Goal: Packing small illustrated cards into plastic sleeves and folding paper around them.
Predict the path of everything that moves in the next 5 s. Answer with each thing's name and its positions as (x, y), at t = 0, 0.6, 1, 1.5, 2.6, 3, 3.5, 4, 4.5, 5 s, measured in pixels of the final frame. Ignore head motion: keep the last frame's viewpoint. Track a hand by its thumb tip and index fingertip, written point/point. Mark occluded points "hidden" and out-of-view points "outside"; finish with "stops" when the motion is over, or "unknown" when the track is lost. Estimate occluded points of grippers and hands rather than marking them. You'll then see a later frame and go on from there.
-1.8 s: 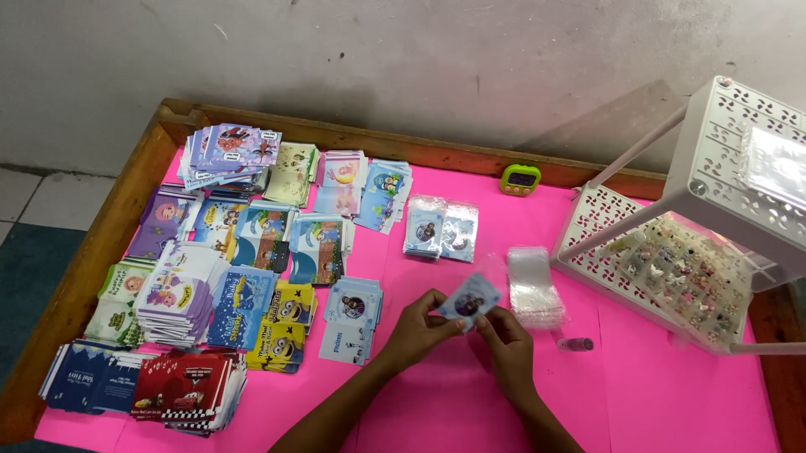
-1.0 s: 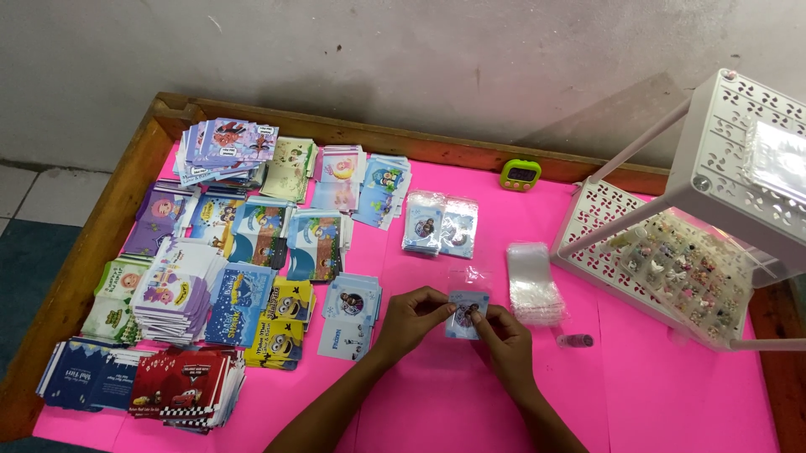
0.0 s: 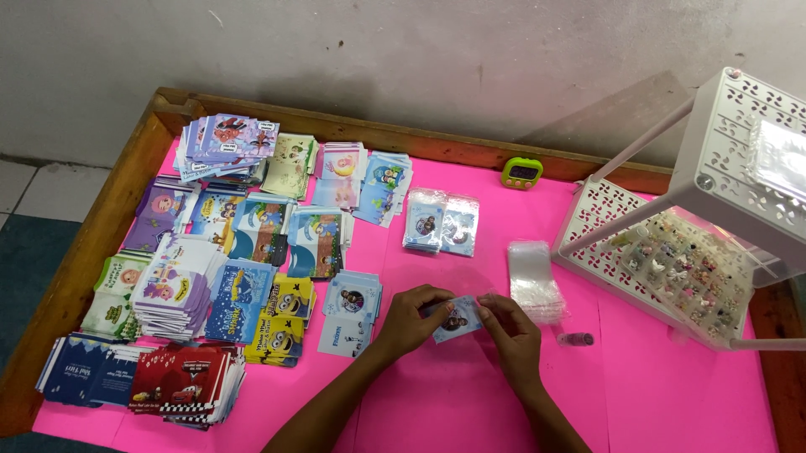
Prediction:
blue illustrated card in clear plastic sleeve: (458, 318) (465, 303) (465, 303) (471, 300) (466, 285) (471, 231) (457, 230) stops
left hand: (451, 306)/(455, 300) (448, 299)/(447, 295) (442, 292)/(442, 288) (447, 300)/(449, 291) (451, 303)/(449, 297) (453, 314)/(455, 306) (449, 316)/(454, 308) (443, 313)/(451, 306) (365, 289)/(363, 268) (361, 291)/(359, 273)
right hand: (482, 314)/(481, 302) (488, 307)/(493, 297) (488, 307)/(492, 296) (495, 303)/(499, 294) (476, 310)/(482, 300) (478, 251)/(492, 241) (465, 249)/(478, 241) (454, 286)/(454, 278) (455, 317)/(451, 310) (455, 318)/(450, 310)

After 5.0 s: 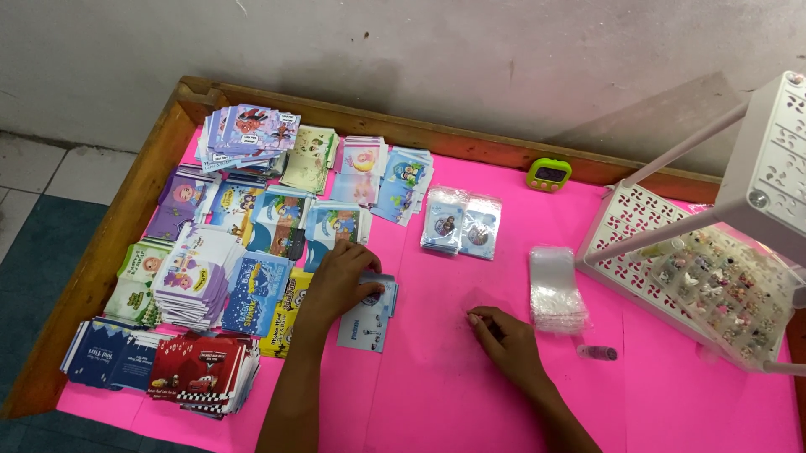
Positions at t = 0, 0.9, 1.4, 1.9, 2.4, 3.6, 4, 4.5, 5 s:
light blue paper envelope with white inside: (366, 313) (376, 303) (454, 315) stops
small purple glue stick: (598, 352) (598, 352) (598, 352) (592, 353) (499, 343) (487, 318) (488, 320) (472, 365) (477, 360)
left hand: (379, 289)/(378, 271) (388, 264)/(393, 256) (478, 346)/(494, 349) (470, 341)/(474, 314) (459, 323)/(460, 312) (461, 327)/(461, 323) (460, 328)/(461, 323) (459, 325)/(451, 324) (456, 323)/(452, 322)
right hand: (474, 322)/(469, 313) (474, 322)/(469, 314) (588, 353)/(600, 352) (589, 353)/(609, 340) (486, 342)/(493, 331) (472, 316)/(482, 309) (471, 318)/(481, 309) (456, 369)/(461, 356) (460, 365)/(465, 356)

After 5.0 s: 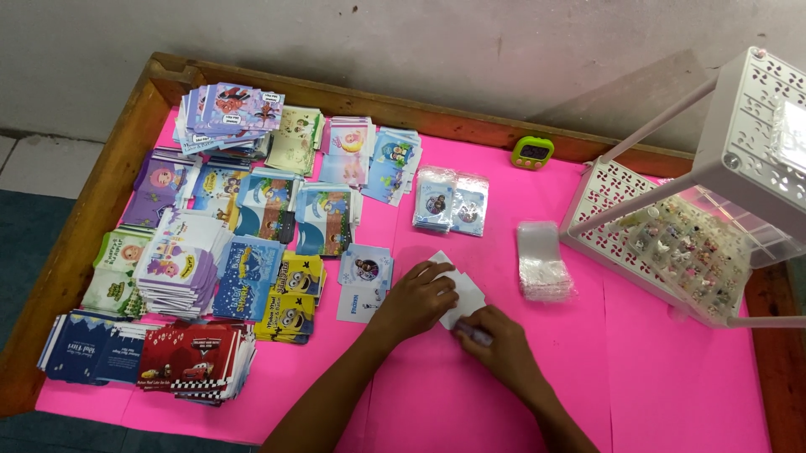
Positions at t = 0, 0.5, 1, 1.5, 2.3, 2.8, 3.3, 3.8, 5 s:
small purple glue stick: (474, 332) (482, 297) (482, 296) (484, 298) (467, 338) (477, 285) (475, 286) (465, 336) (474, 287)
left hand: (454, 297)/(450, 297) (452, 299)/(458, 284) (446, 291)/(455, 279) (451, 294)/(455, 290) stops
right hand: (459, 337)/(463, 328) (467, 294)/(477, 288) (468, 293)/(477, 286) (469, 296)/(478, 289) (452, 341)/(459, 330) (463, 285)/(471, 277) (460, 283)/(469, 275) (452, 336)/(459, 325) (462, 285)/(470, 277)

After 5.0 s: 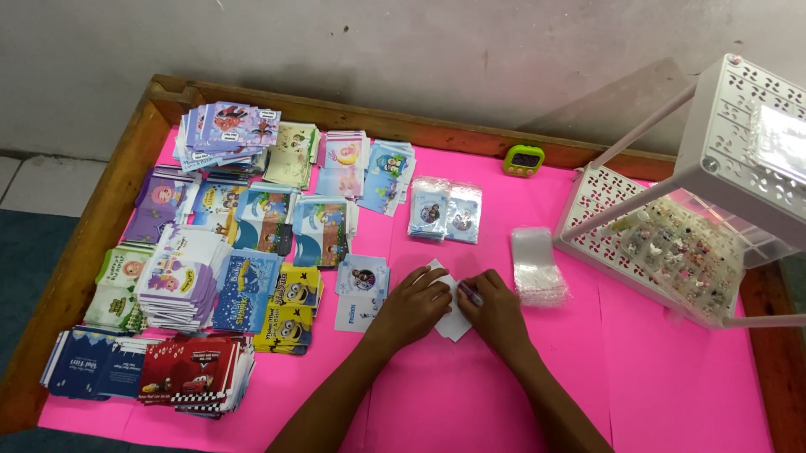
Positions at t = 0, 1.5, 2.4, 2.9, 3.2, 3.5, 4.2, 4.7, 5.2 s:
small purple glue stick: (470, 294) (472, 300) (477, 328) (465, 345) (482, 311) (473, 294) (480, 326) (472, 342) (470, 295)
right hand: (458, 292)/(466, 285) (460, 299)/(468, 292) (466, 325)/(474, 319) (451, 346)/(455, 336) (466, 312)/(475, 305) (458, 296)/(466, 288) (469, 327)/(477, 322) (461, 343)/(464, 337) (457, 296)/(463, 287)

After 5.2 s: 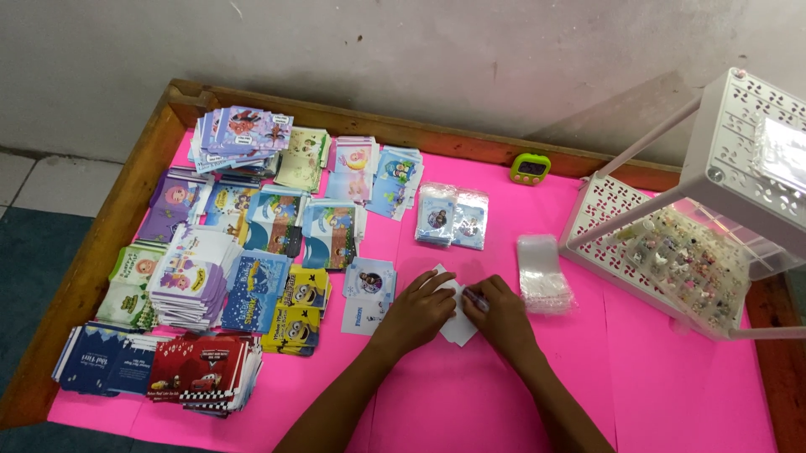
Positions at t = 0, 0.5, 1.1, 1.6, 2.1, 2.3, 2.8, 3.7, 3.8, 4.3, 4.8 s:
small purple glue stick: (476, 299) (482, 305) (492, 333) (477, 300) (472, 295) (480, 307) (491, 331) (573, 328) (584, 324) (594, 317) (594, 318)
left hand: (456, 311)/(452, 305) (455, 310)/(452, 305) (453, 310)/(449, 307) (454, 311)/(453, 305) (456, 310)/(455, 304) (456, 310)/(454, 305) (453, 308)/(448, 307) (469, 341)/(470, 307) (467, 356)/(469, 306) (462, 354)/(469, 304) (458, 344)/(469, 308)
right hand: (463, 300)/(468, 292) (469, 305)/(476, 298) (478, 335)/(484, 328) (464, 297)/(472, 293) (460, 292)/(467, 287) (467, 307)/(474, 299) (479, 333)/(485, 328) (576, 325)/(582, 314) (582, 325)/(596, 316) (580, 319)/(614, 301) (590, 337)/(614, 332)

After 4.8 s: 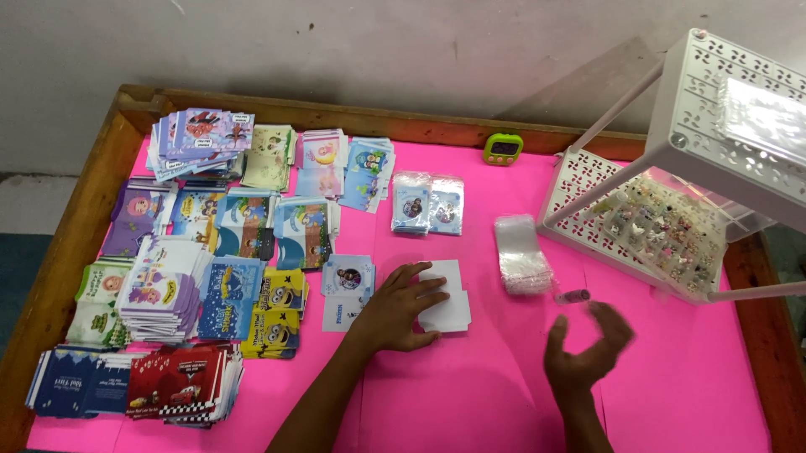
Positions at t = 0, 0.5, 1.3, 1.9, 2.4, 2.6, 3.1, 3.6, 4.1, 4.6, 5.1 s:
light blue paper envelope with white inside: (443, 297) (441, 292) (441, 293) (441, 292) (437, 293) (436, 297) (436, 300) (436, 301) (436, 301) (435, 303) (431, 316)
left hand: (440, 335)/(448, 298) (424, 323)/(446, 299) (421, 326)/(446, 297) (422, 327)/(447, 297) (431, 311)/(442, 294) (431, 302)/(432, 293) (448, 298)/(445, 272) (446, 299)/(442, 276) (442, 295)/(438, 280) (439, 298)/(435, 285) (435, 286)/(434, 283)
right hand: (568, 317)/(590, 310) (440, 324)/(449, 343) (465, 328)/(475, 340) (439, 326)/(446, 340) (467, 299)/(473, 292) (458, 296)/(461, 266) (451, 298)/(452, 271) (451, 298)/(454, 279) (456, 293)/(452, 283) (457, 285)/(453, 282) (446, 288)/(441, 276)

